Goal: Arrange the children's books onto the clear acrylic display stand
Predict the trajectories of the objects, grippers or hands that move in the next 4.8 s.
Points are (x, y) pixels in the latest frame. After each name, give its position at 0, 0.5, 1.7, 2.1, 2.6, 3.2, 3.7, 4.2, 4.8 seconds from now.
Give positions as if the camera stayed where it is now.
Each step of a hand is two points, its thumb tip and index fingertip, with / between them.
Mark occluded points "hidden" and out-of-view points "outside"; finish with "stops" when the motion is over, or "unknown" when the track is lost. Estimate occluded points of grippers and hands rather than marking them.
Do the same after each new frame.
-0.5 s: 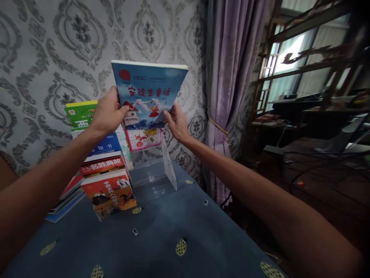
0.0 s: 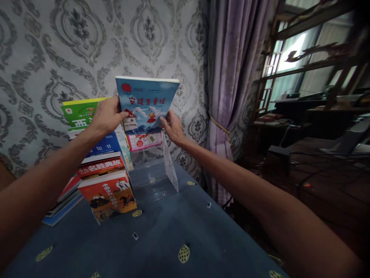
light blue Andersen fairy tales book: hidden (143, 113) (142, 124) (142, 126) (142, 125) (143, 124) (146, 123) stops

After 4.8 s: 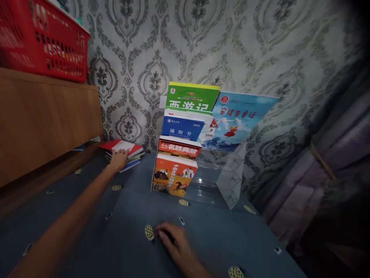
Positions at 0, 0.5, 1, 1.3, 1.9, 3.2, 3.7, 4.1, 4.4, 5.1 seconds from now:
red hidden-pictures book: (122, 148) (124, 148) (121, 150) (119, 152) (122, 223) (131, 234) (133, 236) (133, 236) (133, 236) (130, 233)
right hand: (159, 231)/(153, 233) (158, 230)/(153, 234) (158, 230)/(152, 234) (158, 230)/(152, 233) (165, 223)/(159, 222) (153, 229)/(160, 209) (159, 228)/(160, 210) (159, 230)/(157, 216) (154, 239)/(147, 232) (151, 266)/(146, 251)

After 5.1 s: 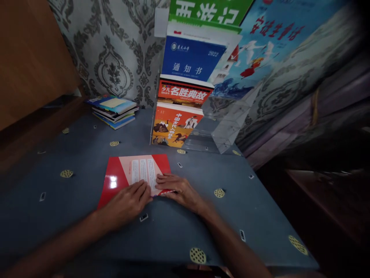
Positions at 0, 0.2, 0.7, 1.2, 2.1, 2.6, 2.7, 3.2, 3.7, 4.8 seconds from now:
red hidden-pictures book: (136, 178) (138, 176) (138, 178) (138, 178) (138, 178) (138, 178) (138, 178) (138, 173) (146, 177) (154, 189)
left hand: (147, 199)/(150, 190) (122, 200)/(139, 190) (113, 204)/(130, 191) (126, 186)/(129, 182) (122, 169)/(125, 158) (137, 194)/(135, 186) (144, 207)/(141, 194) (141, 194)/(138, 194) (137, 185)/(136, 192) (127, 175)/(126, 167)
right hand: (159, 196)/(153, 187) (160, 197)/(153, 187) (158, 205)/(155, 192) (132, 185)/(126, 173) (153, 173)/(155, 159) (154, 206)/(152, 182) (153, 206)/(151, 184) (158, 192)/(158, 186) (172, 183)/(169, 178) (170, 190)/(169, 187)

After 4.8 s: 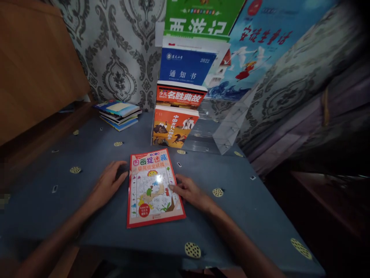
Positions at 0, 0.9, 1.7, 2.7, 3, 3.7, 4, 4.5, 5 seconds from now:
left hand: (128, 171)/(128, 165) (134, 177)/(133, 162) (133, 207)/(145, 192) (152, 153)/(152, 154) (145, 147)/(148, 149) (147, 152)/(150, 153) (147, 152)/(149, 153) (148, 173)/(148, 157) (142, 172)/(140, 156)
right hand: (167, 186)/(167, 185) (135, 174)/(139, 158) (156, 163)/(152, 155) (154, 164)/(153, 154) (129, 178)/(139, 162) (141, 197)/(146, 175) (150, 164)/(153, 153) (155, 163)/(157, 153) (160, 186)/(163, 170)

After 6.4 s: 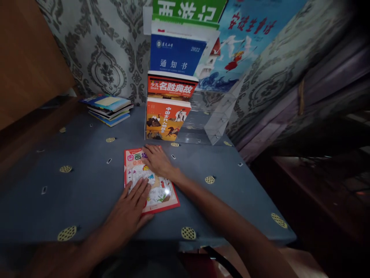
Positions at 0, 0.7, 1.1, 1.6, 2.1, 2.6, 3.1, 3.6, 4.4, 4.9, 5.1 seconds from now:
red hidden-pictures book: (149, 179) (148, 180) (139, 179) stops
left hand: (152, 213)/(153, 186) (142, 188)/(140, 170) (129, 166)/(131, 155) (125, 162)/(127, 154) (126, 162)/(128, 155) (126, 163)/(127, 155) (129, 160)/(131, 154) (153, 151)/(159, 150) stops
right hand: (141, 158)/(142, 148) (157, 178)/(155, 166) (158, 174)/(152, 166) (131, 156)/(126, 149) (133, 155)/(130, 151) (157, 157)/(151, 149) (167, 158)/(163, 152) (167, 159)/(160, 150) (173, 184)/(159, 177) (175, 206)/(159, 202) (176, 207)/(159, 203)

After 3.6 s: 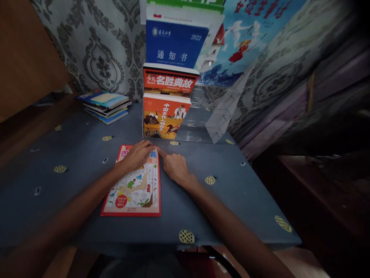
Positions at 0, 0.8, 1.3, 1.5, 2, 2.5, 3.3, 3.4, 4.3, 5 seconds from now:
left hand: (150, 150)/(157, 149) (150, 151)/(156, 150) (149, 151)/(156, 150) (150, 153)/(155, 150) (148, 207)/(159, 195) (145, 224)/(158, 215) (115, 170)/(126, 165) (114, 171)/(126, 166) (115, 172)/(126, 168) (128, 221)/(133, 178)
right hand: (165, 158)/(158, 149) (171, 184)/(157, 177) (173, 208)/(156, 203) (173, 208)/(156, 204) (173, 206)/(156, 203) (164, 195)/(151, 185) (119, 189)/(115, 178) (108, 201)/(102, 194) (145, 232)/(135, 226) (157, 229)/(148, 226)

